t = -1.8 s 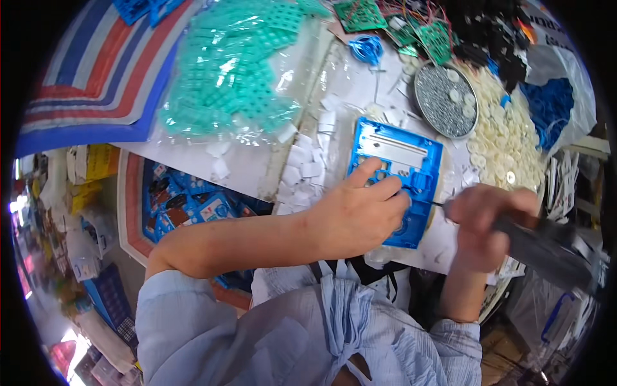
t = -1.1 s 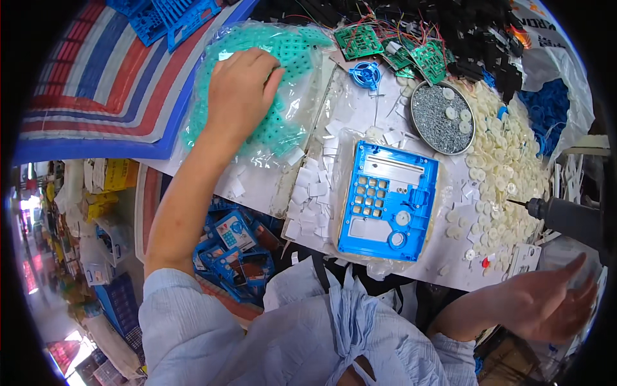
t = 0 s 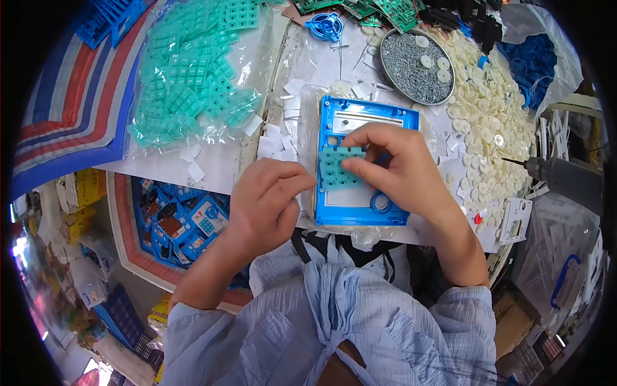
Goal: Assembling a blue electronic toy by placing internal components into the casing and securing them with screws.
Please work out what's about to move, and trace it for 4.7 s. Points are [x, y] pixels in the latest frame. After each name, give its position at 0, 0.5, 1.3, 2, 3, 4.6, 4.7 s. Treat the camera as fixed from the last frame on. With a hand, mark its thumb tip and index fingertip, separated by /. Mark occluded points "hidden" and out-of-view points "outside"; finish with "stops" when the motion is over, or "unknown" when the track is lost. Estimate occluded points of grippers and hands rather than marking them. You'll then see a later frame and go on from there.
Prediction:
brown and green circuit board with wires: hidden hidden hidden outside [358, 113] [291, 113] [287, 112]
left hand: [290, 196]/[312, 180] [308, 196]/[330, 181] [316, 174]/[338, 139] unknown
right hand: [348, 167]/[349, 149] [363, 172]/[361, 133] [366, 216]/[362, 161] [386, 188]/[386, 161] [415, 86]/[365, 70] [386, 148]/[366, 106] [377, 149]/[351, 110]

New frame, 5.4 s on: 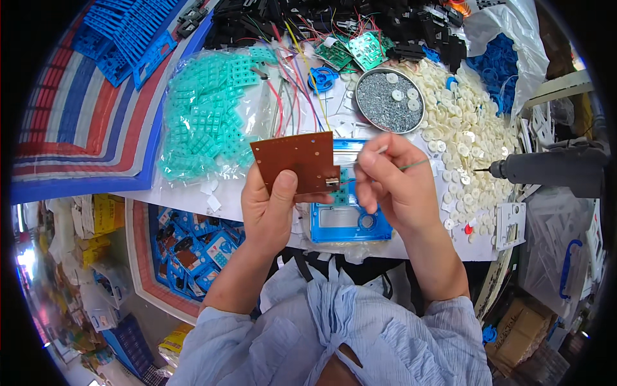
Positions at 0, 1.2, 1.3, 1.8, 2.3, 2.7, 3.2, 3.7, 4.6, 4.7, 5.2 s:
dark grey electric screwdriver: [551, 168] [551, 168] [551, 168] [551, 168] [551, 168] [551, 168] [551, 168] [551, 168] [499, 150] [492, 184] [475, 242]
brown and green circuit board with wires: [295, 165] [350, 217] [344, 208] [332, 187] stops
small copper foil tab with white backing: hidden [341, 267] [338, 257] [342, 242] [335, 233] stops
left hand: [283, 172]/[295, 144] [335, 263]/[345, 235] [327, 262]/[339, 230] [326, 270]/[330, 227] [312, 238]/[315, 206] [324, 245]/[328, 208] [343, 169]/[348, 156] [371, 113]/[374, 105] [365, 193]/[368, 187] [356, 212]/[360, 207] [347, 226]/[349, 219]
right hand: [364, 158]/[362, 163] [366, 210]/[362, 193] [358, 197]/[353, 180] [346, 176]/[345, 162] [343, 172]/[340, 156] [352, 228]/[348, 187] [333, 244]/[342, 196] [330, 249]/[338, 198] [486, 169]/[467, 121] [471, 211]/[456, 157] [458, 300]/[457, 248]

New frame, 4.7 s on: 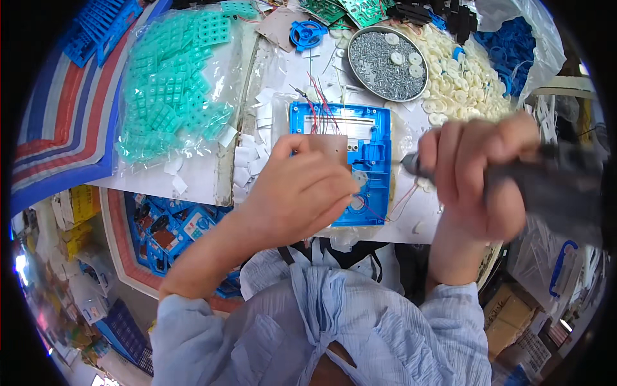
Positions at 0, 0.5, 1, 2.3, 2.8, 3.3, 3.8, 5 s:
dark grey electric screwdriver: [525, 188] [503, 265] [475, 228] [512, 216] [497, 184] [479, 178] [512, 207] [437, 160]
left hand: [348, 195]/[354, 190] [337, 210]/[340, 204] [311, 184]/[310, 178] [369, 144]/[371, 130] [379, 76]/[388, 78] [393, 73]/[394, 76] [372, 114]/[373, 107] [316, 211]/[312, 187]
right hand: [514, 232]/[505, 155] [489, 356]/[497, 287] [383, 244]/[395, 193] [480, 268]/[474, 199] [424, 183]/[431, 142] [361, 165]/[393, 147] [521, 253]/[517, 189] [299, 159]/[326, 129]

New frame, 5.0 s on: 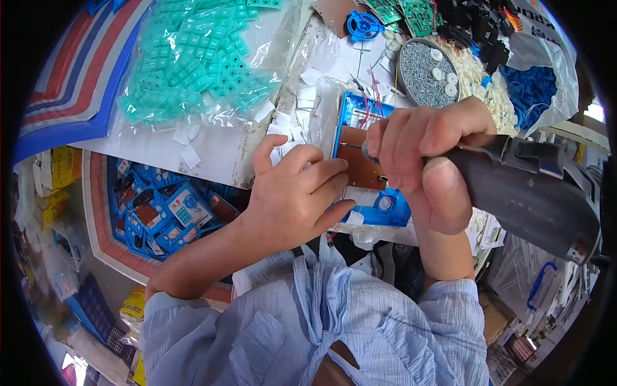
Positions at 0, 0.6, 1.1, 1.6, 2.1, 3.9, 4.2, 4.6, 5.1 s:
dark grey electric screwdriver: [506, 188] [526, 155] [554, 192] stops
small copper foil tab with white backing: [355, 218] [355, 218] [355, 218] [351, 191] [342, 184] [353, 194] stops
left hand: [339, 207]/[342, 181] [332, 202]/[341, 184] [333, 232]/[338, 213] [344, 201]/[340, 186] [338, 179]/[334, 182] [339, 200]/[346, 190] [341, 193]/[344, 188] [335, 190]/[346, 190] [336, 199]/[341, 190]
right hand: [434, 167]/[433, 139] [495, 152]/[470, 107] [523, 230]/[565, 218] [369, 196]/[370, 180] [374, 183]/[372, 169] [371, 196]/[373, 190] stops

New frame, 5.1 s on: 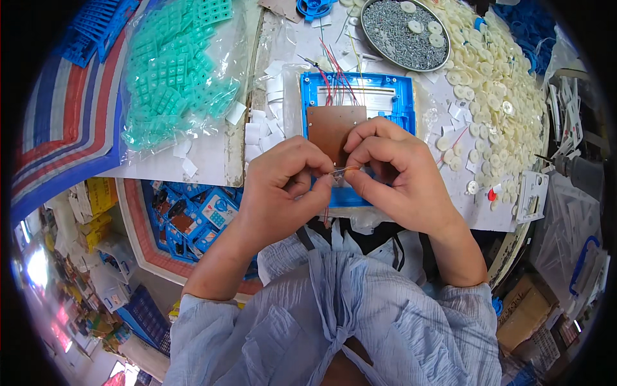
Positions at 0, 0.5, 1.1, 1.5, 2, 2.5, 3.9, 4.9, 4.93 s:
small copper foil tab with white backing: [337, 174] [337, 175] [336, 173] [338, 177] [339, 177] [340, 181] [363, 184] [357, 177] [356, 178]
left hand: [323, 184]/[324, 174] [320, 179]/[323, 172] [324, 182]/[322, 175] [329, 182]/[326, 180] [329, 180]/[329, 179] [332, 184]/[329, 183] [350, 196]/[355, 194] [340, 186]/[339, 184] [340, 184]/[340, 183]
right hand: [353, 178]/[357, 170] [353, 177]/[357, 169] [354, 177]/[358, 172] [354, 191]/[350, 173] [349, 210]/[343, 184] [350, 197]/[354, 184] [366, 199]/[371, 187] [367, 204]/[366, 190] [366, 206]/[365, 190]

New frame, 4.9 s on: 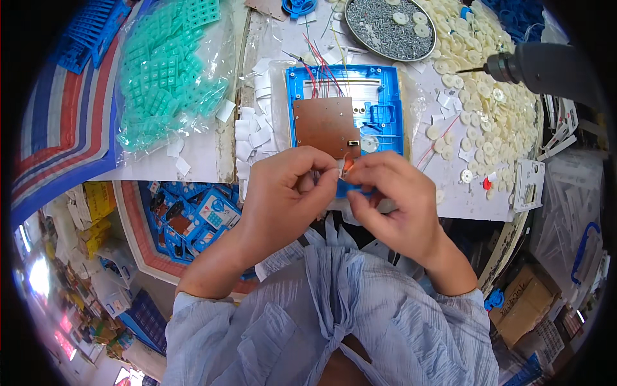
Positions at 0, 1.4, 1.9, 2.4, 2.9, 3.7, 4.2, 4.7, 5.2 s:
small copper foil tab with white backing: [345, 169] [353, 168] [346, 169] [337, 176] [332, 183] [329, 178] [325, 173] [330, 171] [337, 182]
left hand: [330, 176]/[329, 174] [335, 186]/[344, 166] [332, 182]/[341, 165] [329, 181]/[335, 172] [322, 181]/[326, 170] [313, 175]/[320, 170] [315, 172]/[312, 170] [319, 180]/[311, 174] [324, 183]/[321, 179]
right hand: [356, 197]/[354, 180] [358, 180]/[358, 171] [355, 180]/[357, 172] [350, 192]/[349, 177] [353, 206]/[343, 188] [341, 180]/[344, 172] [338, 175]/[340, 168] [346, 175]/[346, 159] [346, 178]/[346, 158]

